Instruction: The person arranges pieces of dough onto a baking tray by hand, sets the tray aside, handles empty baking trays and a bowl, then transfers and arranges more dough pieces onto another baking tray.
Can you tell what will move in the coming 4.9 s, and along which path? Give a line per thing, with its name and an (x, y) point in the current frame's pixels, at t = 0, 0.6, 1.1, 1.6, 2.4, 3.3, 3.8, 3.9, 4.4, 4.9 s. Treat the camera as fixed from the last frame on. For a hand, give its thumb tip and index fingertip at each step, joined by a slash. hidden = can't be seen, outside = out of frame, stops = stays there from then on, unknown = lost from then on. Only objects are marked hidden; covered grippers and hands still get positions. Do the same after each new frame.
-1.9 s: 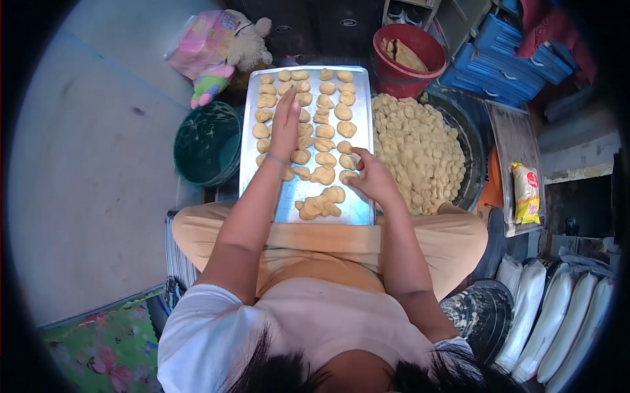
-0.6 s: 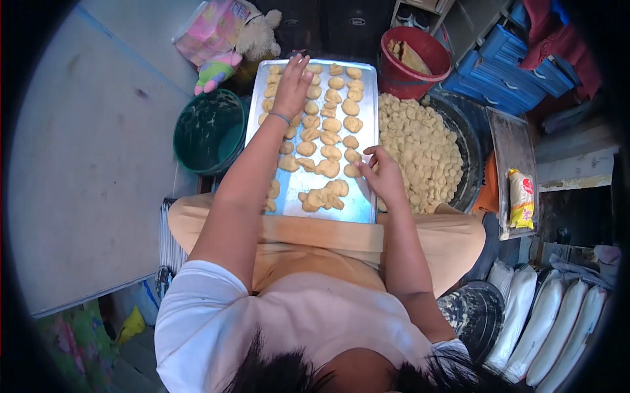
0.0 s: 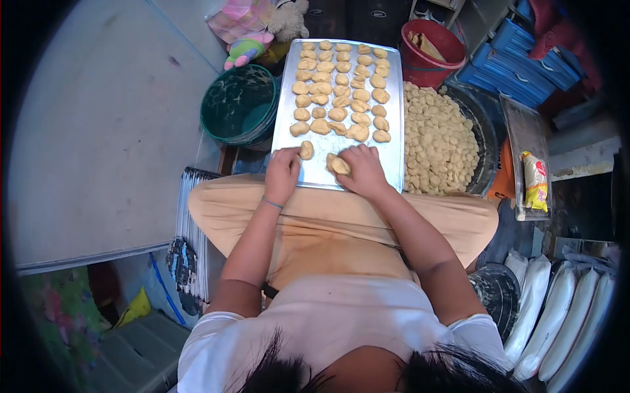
small clump of dough pieces: (339, 164) (336, 158) (359, 166) (367, 170) (365, 168) hidden hidden hidden hidden hidden
round dough piece: hidden hidden hidden hidden (315, 166) (293, 159) (281, 167) (284, 173) (299, 158) (298, 157)
left hand: (298, 160)/(299, 149) (305, 151)/(300, 135) (335, 158)/(338, 145) (353, 157)/(358, 150) (312, 176)/(318, 155) (287, 161)/(286, 144) (273, 162)/(282, 152) (278, 164)/(286, 161) (304, 168)/(302, 154) (333, 151)/(329, 144)
right hand: (339, 177)/(340, 159) (332, 166)/(337, 148) (358, 155)/(364, 146) (376, 159)/(378, 149) (367, 183)/(368, 165) (340, 170)/(342, 163) (302, 162)/(300, 152) (321, 148)/(320, 139) (336, 169)/(338, 156) (357, 174)/(357, 161)

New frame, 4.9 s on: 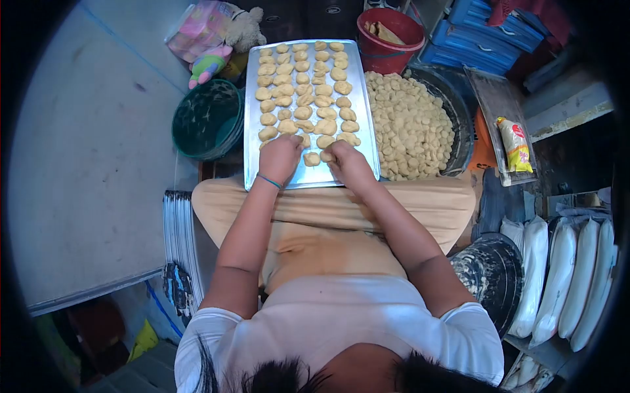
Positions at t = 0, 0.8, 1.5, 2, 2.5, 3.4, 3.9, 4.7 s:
left hand: (302, 148)/(298, 143) (313, 163)/(315, 152) (310, 177)/(309, 163) (309, 176)/(307, 163) (286, 175)/(279, 159) (210, 246)/(190, 244) (214, 246)/(201, 243) (209, 243)/(201, 243)
right hand: (330, 168)/(328, 155) (336, 164)/(335, 152) (348, 129)/(348, 112) (335, 76)/(342, 66) (310, 83)/(322, 57) (242, 231)/(224, 209) (249, 203)/(234, 173) (275, 113)/(289, 85)

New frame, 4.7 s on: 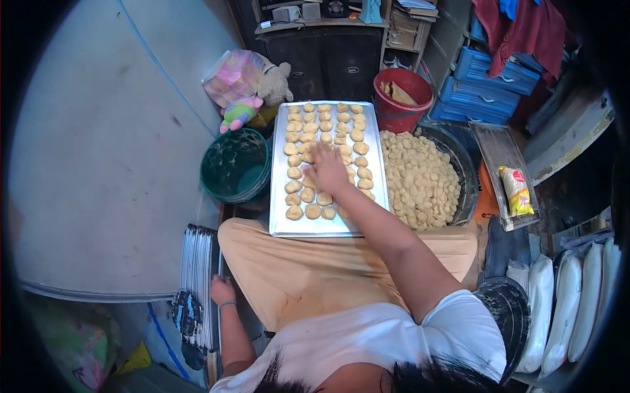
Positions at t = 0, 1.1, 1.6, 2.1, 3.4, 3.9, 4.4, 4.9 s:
metal baking tray: hidden (281, 198) (329, 175) (323, 176) (328, 165) stops
large handful of dough pieces: hidden hidden hidden hidden hidden (415, 204) (415, 204) (406, 115)
left hand: (225, 279)/(217, 278) (223, 204)/(215, 205) (274, 179)/(274, 172) (274, 184)/(269, 173) (404, 210)/(403, 196) (418, 206)/(417, 184) (410, 200)/(416, 189) (400, 122)/(400, 95)
right hand: (302, 168)/(315, 143) (333, 200)/(320, 183) (372, 171)/(379, 158) (359, 116)/(390, 79) (422, 196)/(433, 189) (413, 201)/(426, 194) (417, 206)/(422, 189) (413, 126)/(418, 96)

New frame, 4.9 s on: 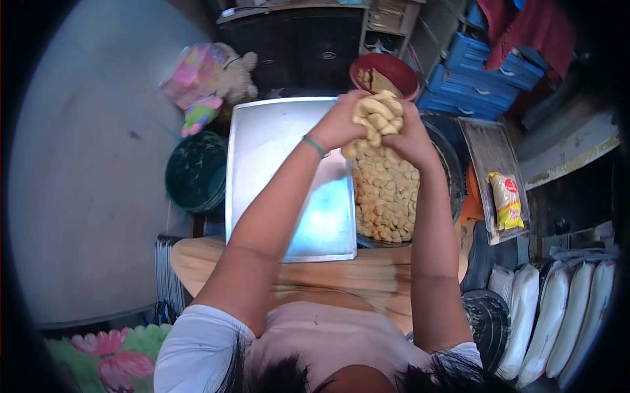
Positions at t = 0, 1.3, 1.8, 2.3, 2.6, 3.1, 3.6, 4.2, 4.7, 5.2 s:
large handful of dough pieces: (378, 118) (292, 186) stops
left hand: (365, 133)/(368, 96) (253, 126)/(254, 111) (269, 112)/(270, 103) (293, 108)/(296, 102) (297, 105)/(301, 101) (262, 135)/(265, 128) (250, 116)/(250, 105) (251, 126)/(252, 117) (270, 125)/(269, 115) (284, 123)/(284, 115)
right hand: (383, 139)/(391, 99) (274, 113)/(282, 105) (291, 124)/(290, 111) (309, 124)/(313, 102) (319, 118)/(321, 97) (326, 122)/(327, 108) (302, 137)/(297, 131) (271, 123)/(274, 111) (280, 130)/(287, 116) (302, 122)/(307, 114)

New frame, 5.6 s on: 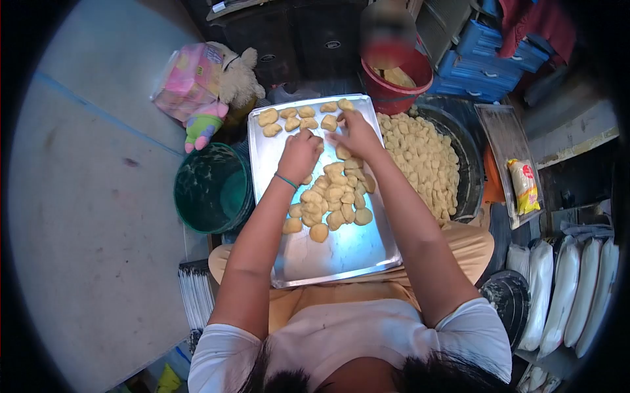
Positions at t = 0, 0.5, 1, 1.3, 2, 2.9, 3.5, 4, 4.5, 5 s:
oblong dough piece: (287, 164) (287, 164) (287, 164) (287, 164) (287, 164) (277, 148) (275, 146) stops
left hand: (322, 153)/(322, 144) (322, 139)/(316, 135) (275, 124)/(274, 115) (270, 124)/(269, 112) (281, 134)/(278, 122) (278, 151)/(276, 140) (297, 149)/(294, 136) (317, 145)/(317, 132) (331, 149)/(328, 137) (280, 167)/(278, 159)
right hand: (335, 137)/(340, 125) (342, 121)/(343, 107) (308, 114)/(303, 106) (295, 127)/(293, 117) (305, 130)/(302, 118) (328, 156)/(328, 142) (313, 143)/(313, 129) (335, 140)/(335, 130) (348, 140)/(353, 130) (304, 165)/(305, 152)

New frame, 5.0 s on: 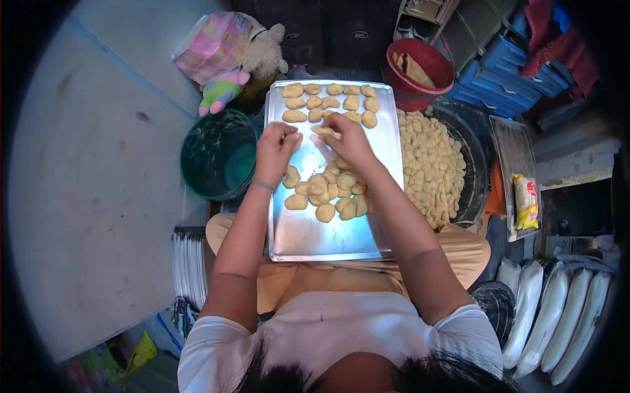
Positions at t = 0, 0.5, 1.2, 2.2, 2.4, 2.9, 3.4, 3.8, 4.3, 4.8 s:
curved dough piece: (290, 177) (290, 177) (290, 177) (290, 177) (290, 177) (290, 177) (292, 150) hidden hidden hidden
left hand: (298, 138)/(297, 130) (315, 139)/(316, 128) (337, 141)/(339, 134) (299, 175)/(298, 163) (293, 166)/(290, 155) (295, 137)/(295, 124) (289, 156)/(288, 145) (303, 154)/(299, 142) (317, 160)/(316, 146) (331, 157)/(329, 147)
right hand: (322, 140)/(325, 127) (340, 135)/(341, 127) (359, 135)/(365, 131) (376, 136)/(376, 126) (373, 138)/(373, 126) (335, 144)/(332, 132) (323, 152)/(323, 140) (322, 169)/(320, 161) (351, 180)/(347, 173) (397, 145)/(404, 138)

